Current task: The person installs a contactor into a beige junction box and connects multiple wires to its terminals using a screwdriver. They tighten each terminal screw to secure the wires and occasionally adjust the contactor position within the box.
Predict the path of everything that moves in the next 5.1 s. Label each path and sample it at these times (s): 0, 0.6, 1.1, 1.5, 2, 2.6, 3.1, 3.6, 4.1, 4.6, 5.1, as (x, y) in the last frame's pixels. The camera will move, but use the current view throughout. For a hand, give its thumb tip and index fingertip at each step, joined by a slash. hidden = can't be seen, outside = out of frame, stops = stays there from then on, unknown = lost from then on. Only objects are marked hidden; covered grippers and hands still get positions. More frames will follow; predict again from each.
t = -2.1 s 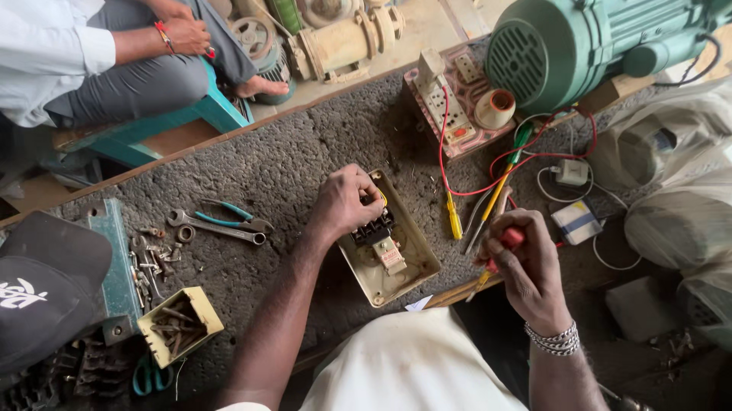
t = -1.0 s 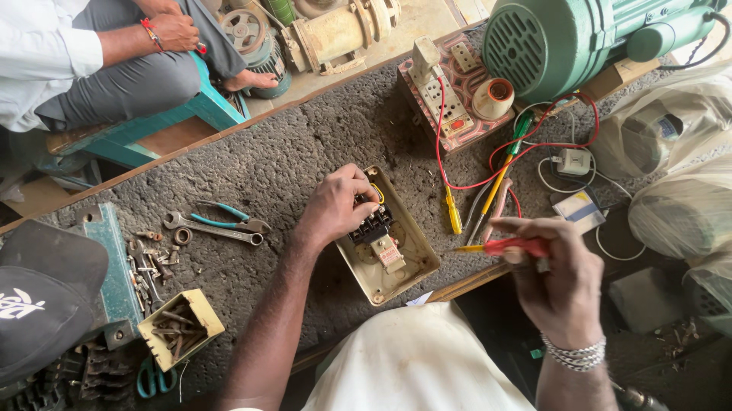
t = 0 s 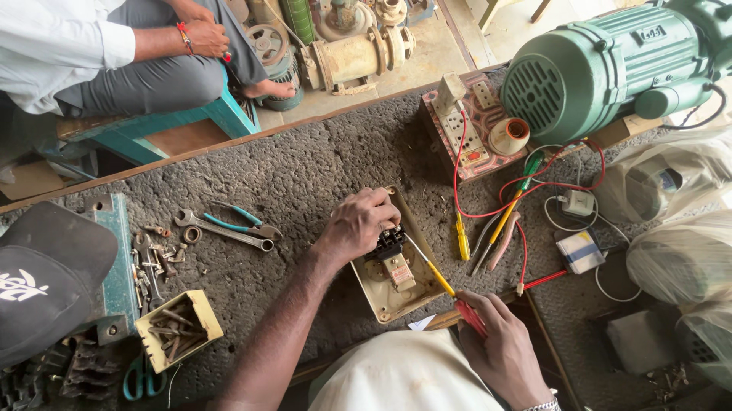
red-handled screwdriver with yellow shaft: (447, 288) (445, 283) (446, 279) (450, 277) (447, 278) (445, 278) (446, 280) (462, 283) (479, 284) (468, 281) (462, 281)
left hand: (394, 219)/(391, 222) (391, 220)/(389, 220) (394, 216)/(391, 223) (393, 219)/(394, 224) (393, 221)/(393, 223) (395, 221)/(394, 222) (395, 219)/(395, 224) (409, 220)/(407, 229) (419, 221)/(416, 227) (411, 222)/(409, 228) (410, 225)/(409, 230)
right hand: (464, 327)/(461, 294) (462, 323)/(460, 290) (463, 315)/(457, 287) (469, 312)/(461, 287) (466, 314)/(459, 290) (466, 314)/(458, 289) (465, 321)/(455, 287) (476, 314)/(474, 284) (496, 304)/(486, 285) (487, 309)/(478, 280) (484, 321)/(470, 287)

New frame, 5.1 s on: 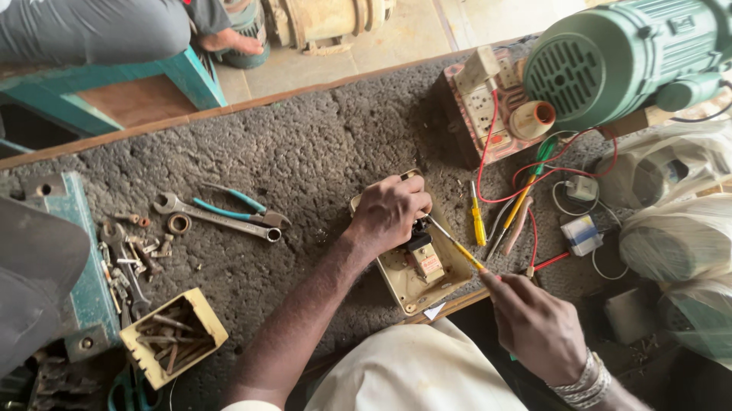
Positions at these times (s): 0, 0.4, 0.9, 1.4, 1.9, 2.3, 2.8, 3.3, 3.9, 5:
red-handled screwdriver with yellow shaft: (477, 265) (477, 265) (468, 258) (476, 250) (466, 232) (444, 234) (437, 246) (544, 229) (584, 206) (609, 223)
beige junction box with contactor: (412, 244) (412, 244) (412, 241) (414, 239) (408, 239) (398, 246) (392, 249) (397, 241) stops
left hand: (418, 206)/(417, 211) (415, 204)/(418, 209) (412, 200)/(412, 207) (418, 200)/(414, 202) (380, 182)/(384, 182) (353, 238)/(342, 211) (340, 241)/(339, 208) (337, 235)/(328, 210) (342, 235)/(326, 203) (319, 238)/(312, 225)
right hand: (499, 304)/(487, 271) (497, 286)/(487, 267) (486, 294)/(474, 262) (498, 266)/(481, 250) (468, 266)/(457, 245) (455, 271)/(444, 242) (443, 288)/(441, 255) (530, 240)/(545, 248) (580, 211)/(587, 208) (607, 237)/(614, 242)

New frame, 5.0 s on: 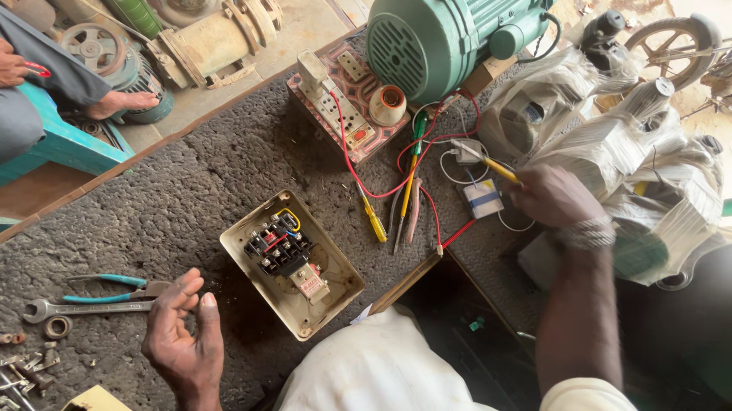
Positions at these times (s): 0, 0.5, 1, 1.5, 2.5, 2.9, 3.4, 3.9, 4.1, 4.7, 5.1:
red-handled screwdriver with yellow shaft: (508, 175) (478, 191) (378, 198) (381, 176) (317, 184) (287, 192) (279, 211) stops
thin blue wire: hidden (441, 209) (333, 241) (330, 242) (288, 214) (272, 221) hidden hidden hidden hidden hidden
left hand: (208, 293)/(195, 282) (301, 291)/(300, 274) (294, 296)/(296, 281) (283, 308)/(283, 303) (260, 214)/(256, 211) (253, 239)/(251, 235) (253, 238)/(257, 246) (252, 241)/(257, 249) (255, 244)/(259, 251) stops
right hand: (509, 190)/(520, 191) (452, 207)/(450, 195) (349, 224)/(347, 215) (355, 189)/(343, 177) (308, 214)/(309, 207) (289, 214)/(289, 206) (295, 222)/(299, 214) stops

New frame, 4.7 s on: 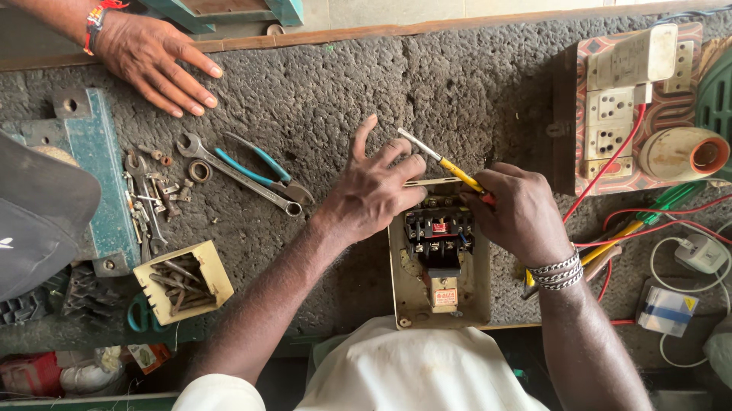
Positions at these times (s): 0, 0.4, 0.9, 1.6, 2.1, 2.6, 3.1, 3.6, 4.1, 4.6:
red-handled screwdriver with yellow shaft: (462, 176) (463, 176) (511, 190) (550, 233) (504, 240) (457, 257) (455, 255) (445, 238) (459, 236) (446, 237)
thin blue wire: hidden hidden (495, 222) (482, 200) (495, 215) (506, 218) (506, 216) (504, 213) (503, 206) (496, 203)
left hand: (415, 182)/(408, 199) (415, 183)/(411, 200) (397, 200)/(410, 202) (397, 216)/(419, 205) (401, 215)/(421, 203) (401, 212)/(421, 201) (406, 211)/(422, 201) (404, 213)/(421, 201) (410, 209)/(422, 200) (409, 207)/(421, 199)
right hand: (465, 196)/(477, 190) (464, 197)/(476, 189) (523, 226)/(520, 187) (598, 265)/(657, 239) (546, 263)/(604, 241) (470, 294)/(497, 303) (484, 304)/(491, 295) (475, 260)/(491, 253) (483, 260)/(512, 254) (462, 294)/(487, 265)

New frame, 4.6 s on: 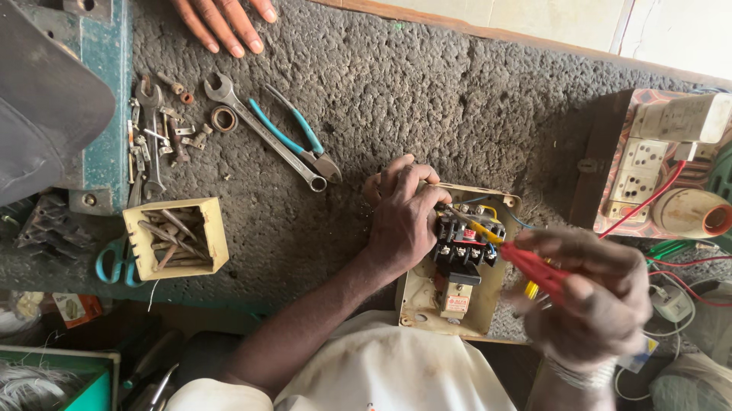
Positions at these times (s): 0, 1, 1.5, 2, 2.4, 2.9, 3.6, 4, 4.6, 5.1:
red-handled screwdriver with yellow shaft: (504, 247) (589, 273) (540, 260) (544, 313) (545, 344) (546, 342) (547, 319) (544, 312) (630, 315) (528, 255)
beige junction box with contactor: (455, 260) (453, 259) (455, 266) (460, 269) (466, 269) (467, 271) (464, 263) (462, 265) (454, 265) (456, 257)
thin blue wire: (517, 223) (525, 224) (508, 228) (504, 260) (510, 282) (514, 279) (510, 261) (508, 258) (517, 258) (511, 216)
left hand: (427, 208)/(444, 202) (427, 209)/(441, 200) (423, 224)/(436, 213) (442, 251)/(429, 234) (429, 274)/(432, 250) (425, 278)/(435, 257) (431, 255)/(437, 238) (432, 256)/(437, 240) (423, 226)/(438, 221) (428, 205)/(443, 204)
right hand: (504, 305)/(556, 283) (650, 349)/(659, 317) (526, 255)/(528, 238) (515, 289)/(522, 278) (524, 328)/(529, 310) (523, 321)/(532, 309) (517, 299)/(529, 288) (514, 288)/(527, 283) (648, 360)/(668, 311) (572, 285)/(639, 288)

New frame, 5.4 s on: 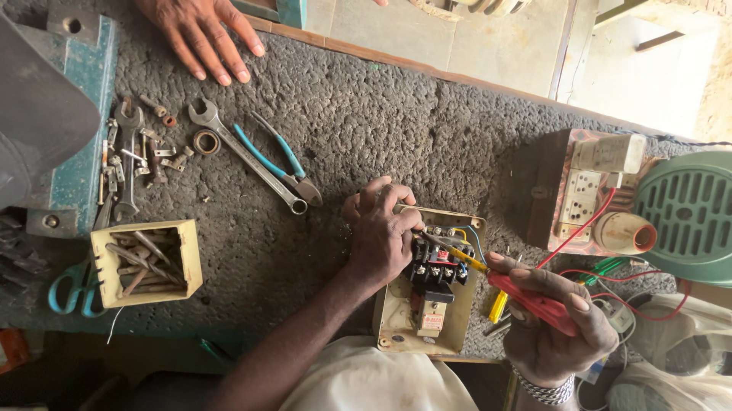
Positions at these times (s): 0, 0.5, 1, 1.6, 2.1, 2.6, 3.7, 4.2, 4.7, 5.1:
red-handled screwdriver with yellow shaft: (489, 273) (490, 272) (489, 273) (472, 279) (469, 274) (473, 267) (473, 262) stops
right hand: (528, 296)/(577, 291) (528, 300)/(577, 299) (527, 306)/(575, 305) (479, 312)/(536, 343) (481, 296)/(543, 330) (490, 287)/(539, 298) (476, 270)/(514, 271) (486, 264)/(537, 261) (478, 275)/(522, 274) (487, 283)/(516, 273)

